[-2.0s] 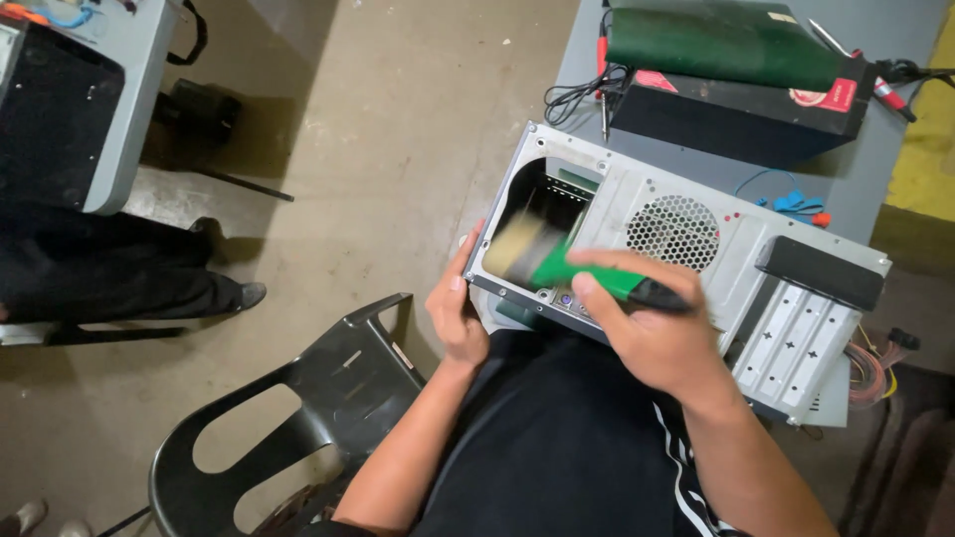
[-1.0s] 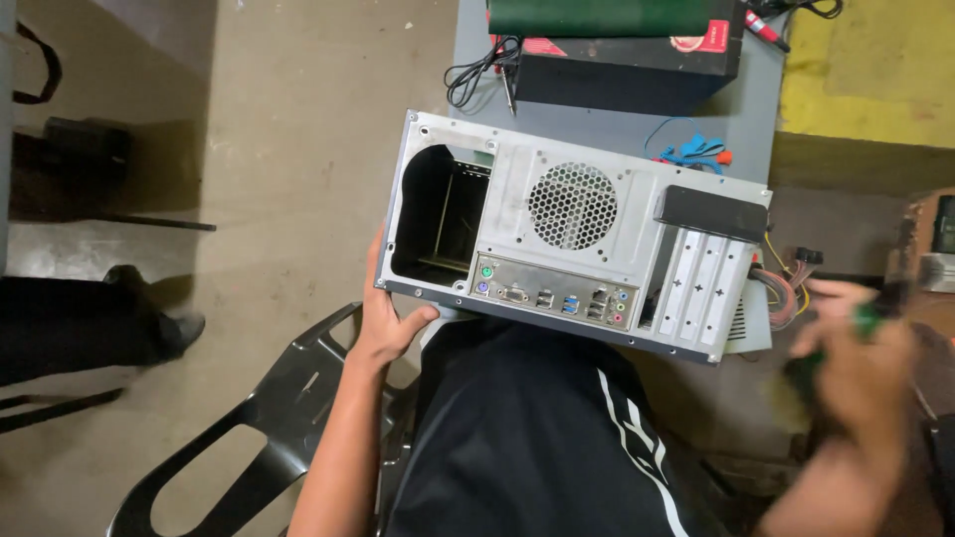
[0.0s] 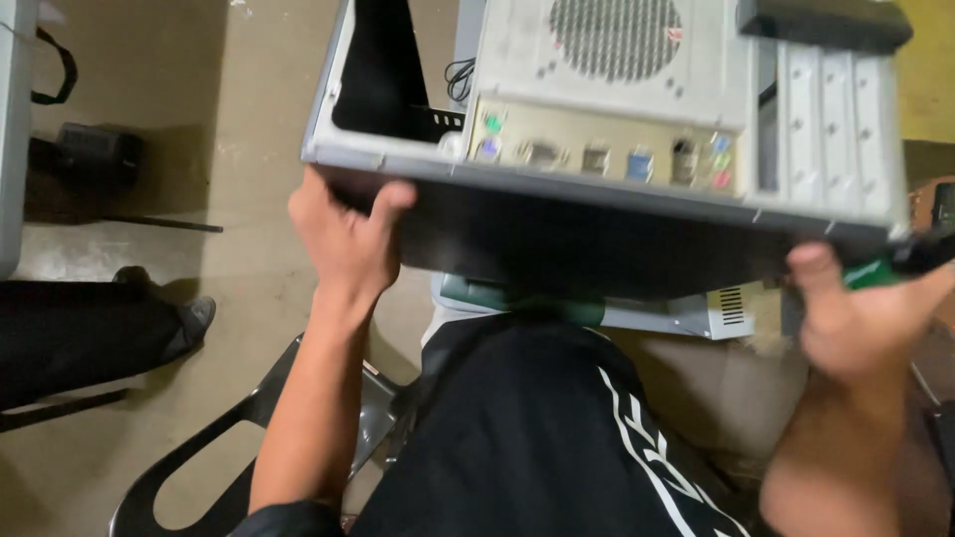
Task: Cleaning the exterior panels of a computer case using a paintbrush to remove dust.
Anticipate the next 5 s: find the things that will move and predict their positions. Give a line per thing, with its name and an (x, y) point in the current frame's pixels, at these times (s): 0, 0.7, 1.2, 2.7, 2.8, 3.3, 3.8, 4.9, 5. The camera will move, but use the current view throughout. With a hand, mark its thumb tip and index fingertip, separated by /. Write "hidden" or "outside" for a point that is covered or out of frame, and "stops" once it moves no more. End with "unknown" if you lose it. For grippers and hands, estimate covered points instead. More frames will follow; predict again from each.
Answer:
black and silver computer case: (604, 149) (562, 204) (565, 193) (537, 286) (540, 263) (571, 255) (598, 192) (512, 220) (510, 221)
green-handled paintbrush: (877, 272) (745, 204) (746, 221) (723, 391) (714, 394) (721, 385) (664, 334) (743, 237) (693, 267)
left hand: (405, 193)/(360, 169) (448, 123)/(428, 147) (442, 147)/(410, 170) (541, 197)/(520, 136) (597, 192)/(571, 146) (561, 151)/(484, 188) (372, 169)/(379, 228) (332, 221)/(362, 260) (333, 221)/(363, 255)
right hand: (807, 240)/(929, 196) (703, 157)/(742, 201) (705, 190)/(722, 240) (685, 350)/(718, 393) (682, 346)/(709, 391) (692, 378)/(676, 323) (620, 319)/(566, 305) (746, 214)/(738, 226) (728, 237)/(680, 250)

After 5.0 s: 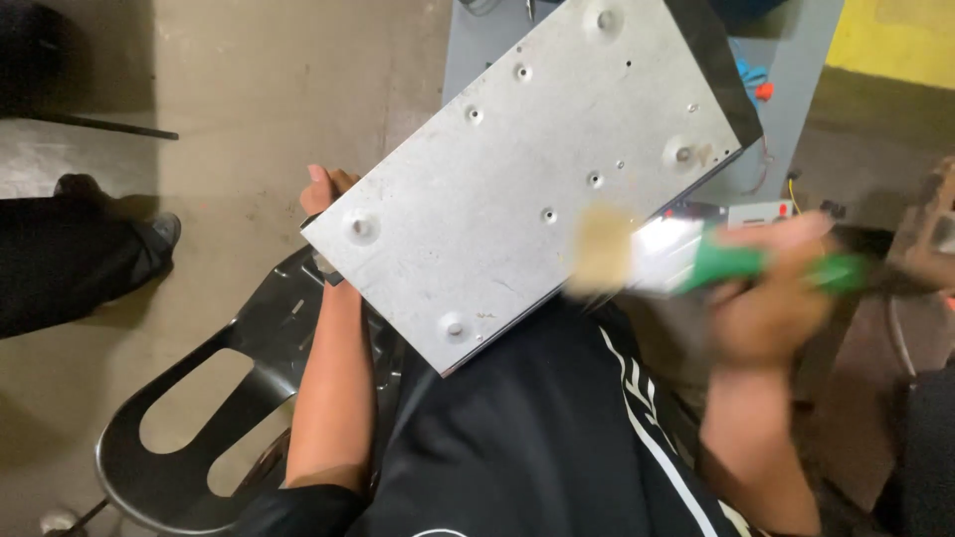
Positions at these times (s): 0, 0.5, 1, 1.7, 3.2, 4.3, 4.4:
black and silver computer case: (531, 179) (539, 186) (511, 162) (519, 168) (522, 140) stops
green-handled paintbrush: (746, 264) (666, 323) outside (917, 68) (892, 86) (900, 79) (876, 88)
left hand: (319, 171)/(356, 210) (336, 199)/(372, 203) (292, 199)/(327, 219) (346, 246)/(349, 216) (354, 193)/(348, 161) (353, 176)/(347, 144) (353, 177)/(348, 145)
right hand: (800, 238)/(732, 240) (696, 300)/(674, 303) outside (936, 60)/(877, 68) (952, 69)/(915, 62) (930, 63)/(881, 66) (908, 74)/(864, 78)

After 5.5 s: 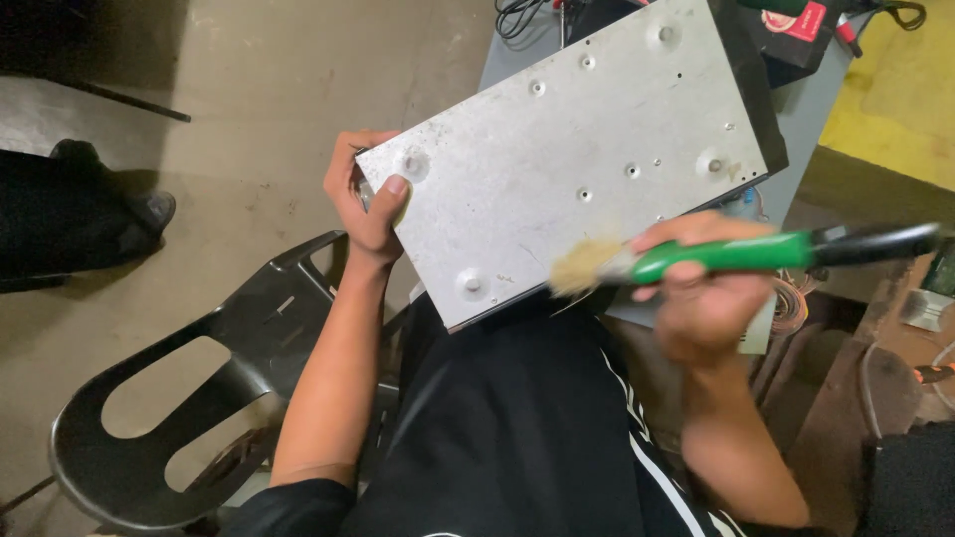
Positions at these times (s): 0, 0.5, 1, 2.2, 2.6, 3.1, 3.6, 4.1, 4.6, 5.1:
green-handled paintbrush: (739, 255) (673, 301) (667, 334) (555, 349) (537, 341) (518, 359) (547, 359) (658, 226) (606, 163) (441, 273)
left hand: (401, 178)/(396, 146) (402, 177)/(395, 141) (401, 176)/(396, 144) (400, 177)/(393, 143) (399, 178)/(393, 144) (398, 176)/(392, 144) (371, 176)/(394, 150) (380, 173)/(395, 150) (379, 175)/(394, 151) (342, 174)/(387, 151)
right hand: (686, 267)/(696, 240) (605, 312)/(632, 279) (598, 345)/(631, 299) (517, 374)/(534, 329) (499, 363)/(500, 331) (479, 383)/(472, 349) (497, 379)/(504, 349) (618, 210)/(639, 195) (576, 153)/(588, 118) (423, 272)/(415, 243)

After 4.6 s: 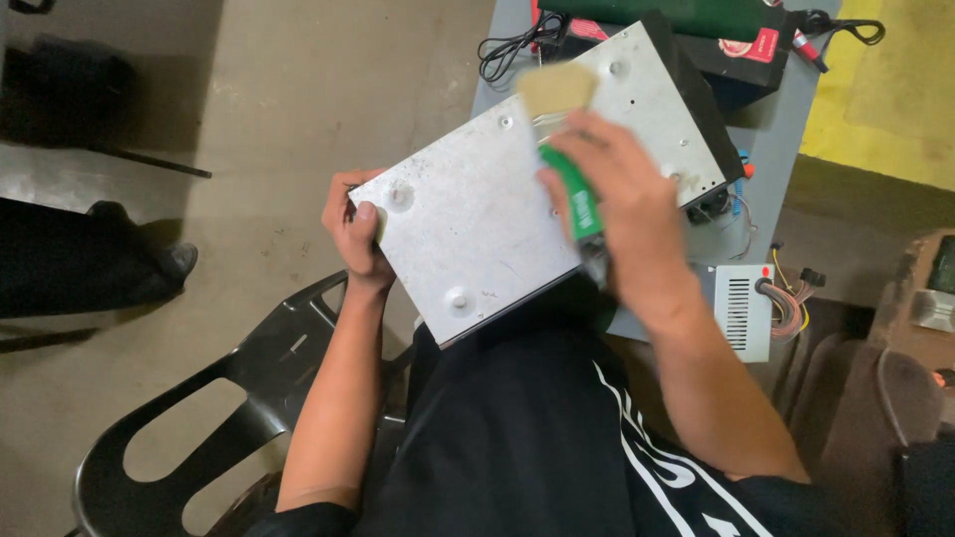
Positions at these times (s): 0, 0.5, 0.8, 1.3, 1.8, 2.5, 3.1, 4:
green-handled paintbrush: (571, 179) (429, 287) (588, 173) (594, 208) (658, 261) (772, 214) (708, 164) (636, 225)
left hand: (373, 205)/(387, 184) (339, 206)/(380, 185) (357, 203)/(387, 185) (363, 202)/(389, 185) stops
right hand: (544, 173)/(550, 141) (413, 288)/(403, 261) (561, 160)/(555, 136) (569, 196)/(573, 176) (619, 260)/(615, 223) (738, 210)/(737, 175) (630, 176)/(642, 171) (567, 227)/(594, 217)

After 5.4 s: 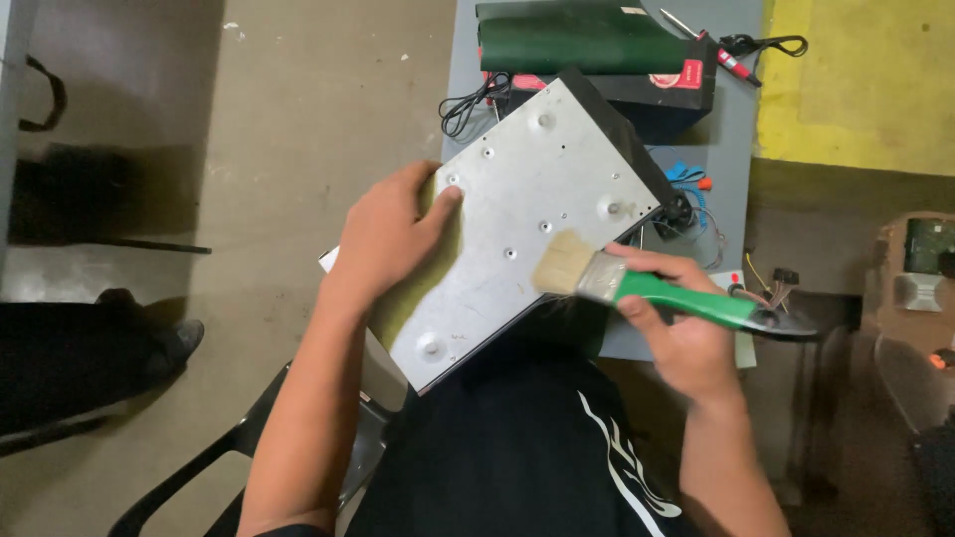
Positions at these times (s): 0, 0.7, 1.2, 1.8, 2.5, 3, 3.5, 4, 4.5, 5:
black and silver computer case: (500, 233) (506, 248) (530, 280) (527, 282) (530, 278) (517, 264) (461, 260) (449, 262) (446, 282) (446, 304)
green-handled paintbrush: (668, 295) (771, 268) (738, 156) (699, 181) (729, 225) (833, 258) (712, 287) (570, 306) (605, 249) (649, 184)
left hand: (446, 190)/(440, 177) (464, 194)/(434, 231) (496, 228)/(454, 250) (500, 235)/(457, 259) (501, 235)/(458, 260) (480, 206)/(439, 247) (368, 207)/(371, 260) (326, 217)/(325, 277) (322, 242)/(326, 296) (352, 253)/(352, 310)
right hand: (635, 294)/(644, 259) (729, 250)/(749, 230) (691, 133)/(730, 119) (658, 161)/(676, 141) (677, 212)/(702, 193) (826, 224)/(829, 218) (701, 274)/(700, 267) (577, 325)/(583, 295) (602, 265)/(599, 279) (620, 179)/(633, 175)

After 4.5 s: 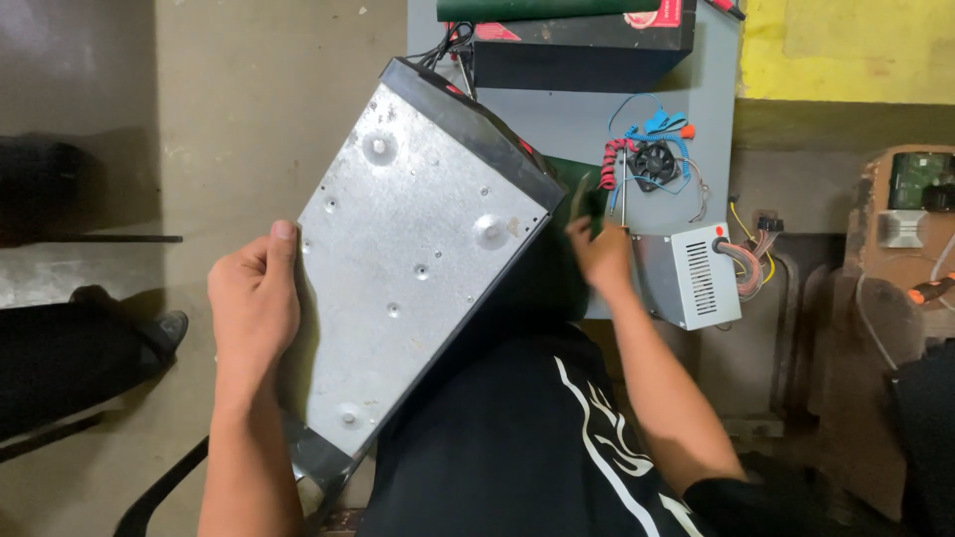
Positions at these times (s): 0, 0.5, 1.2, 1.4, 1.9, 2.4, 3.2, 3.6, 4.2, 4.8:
black and silver computer case: (418, 261) (419, 285) (441, 280) (451, 255) (543, 196) (524, 208) (539, 222) (544, 210) stops
green-handled paintbrush: (586, 209) (630, 137) (585, 183) (631, 177) (764, 207) (724, 227) (718, 249) (743, 304) (603, 311) (681, 287)
small black cable piece: hidden (602, 117) (617, 103) (617, 103) hidden hidden hidden hidden hidden hidden
left hand: (278, 229)/(290, 287) (311, 240)/(319, 300) (305, 241)/(309, 306) (266, 239)/(262, 315) (316, 205)/(331, 250) (333, 216)/(352, 252) (345, 219)/(365, 242) (347, 218)/(367, 237) (353, 219)/(374, 234) (356, 220)/(379, 230)
right hand: (583, 226)/(581, 240) (599, 133)/(612, 127) (564, 196)/(543, 211) (617, 164)/(596, 193) (725, 170)/(738, 119) (671, 191)/(689, 153) (666, 215)/(678, 174) (770, 274)/(755, 302) (551, 287)/(574, 334) (625, 258)/(624, 305)

